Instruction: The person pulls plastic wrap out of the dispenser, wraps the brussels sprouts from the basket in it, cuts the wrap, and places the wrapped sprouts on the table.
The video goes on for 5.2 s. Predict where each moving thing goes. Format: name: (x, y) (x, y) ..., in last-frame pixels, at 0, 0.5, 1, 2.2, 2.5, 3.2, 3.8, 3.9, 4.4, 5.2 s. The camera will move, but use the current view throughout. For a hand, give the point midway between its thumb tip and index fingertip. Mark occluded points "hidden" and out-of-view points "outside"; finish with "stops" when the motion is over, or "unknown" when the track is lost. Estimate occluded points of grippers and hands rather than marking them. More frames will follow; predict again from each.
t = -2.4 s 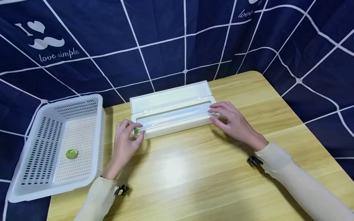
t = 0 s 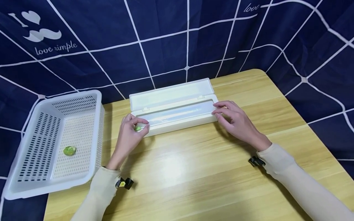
left hand: (153, 126) (152, 125) (150, 125) (147, 120) (147, 119) (147, 118) (147, 117) (147, 116) (147, 117) (150, 120)
right hand: (221, 115) (221, 115) (222, 115) (214, 112) (211, 112) (207, 109) (201, 111) (201, 111) (202, 107) (203, 106)

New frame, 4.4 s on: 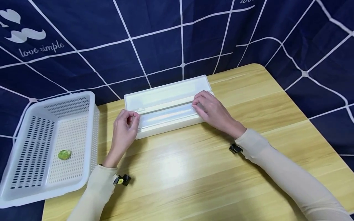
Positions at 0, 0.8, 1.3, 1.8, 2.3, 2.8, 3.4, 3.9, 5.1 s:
left hand: (142, 118) (146, 120) (144, 119) (144, 118) (142, 118) (140, 116) (140, 117) (139, 115) (137, 112)
right hand: (199, 106) (199, 104) (200, 106) (208, 103) (211, 100) (212, 97) (211, 96) (211, 94) (213, 91)

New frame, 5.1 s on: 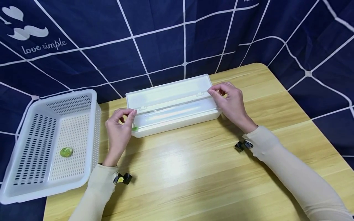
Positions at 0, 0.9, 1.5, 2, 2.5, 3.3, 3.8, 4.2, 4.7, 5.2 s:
left hand: (139, 111) (138, 110) (137, 109) (136, 109) (135, 109) (135, 110) (134, 108) (133, 108) stops
right hand: (216, 90) (215, 89) (216, 88) (217, 88) (218, 88) (219, 87) (220, 88) (218, 89) (220, 88) (221, 85)

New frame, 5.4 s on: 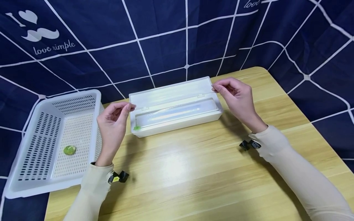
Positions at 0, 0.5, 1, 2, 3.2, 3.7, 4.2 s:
left hand: (134, 105) (132, 104) (131, 104) (128, 103) (125, 103) (124, 102) (125, 109)
right hand: (221, 86) (222, 83) (224, 83) (226, 81) (229, 78) (231, 76) (232, 77)

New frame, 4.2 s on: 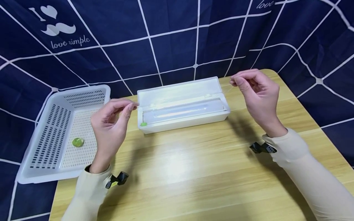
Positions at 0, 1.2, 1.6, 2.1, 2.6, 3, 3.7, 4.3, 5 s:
clear plastic wrap: (184, 104) (186, 114) (190, 119) (190, 125) (188, 131) (187, 134) (188, 140) stops
left hand: (136, 104) (150, 137) (161, 149) (165, 155) (159, 160) (155, 167) (157, 169) (159, 171) (161, 166)
right hand: (242, 77) (248, 87) (249, 93) (250, 107) (247, 128) (246, 144) (244, 154) (238, 155) (232, 152)

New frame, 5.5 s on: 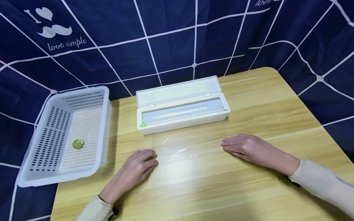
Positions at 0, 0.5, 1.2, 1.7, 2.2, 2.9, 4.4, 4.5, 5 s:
left hand: (161, 166) (162, 171) (160, 171) (160, 172) (159, 164) (154, 145) (97, 121) (92, 121) (82, 123)
right hand: (233, 151) (236, 154) (243, 158) (241, 155) (238, 143) (234, 128) stops

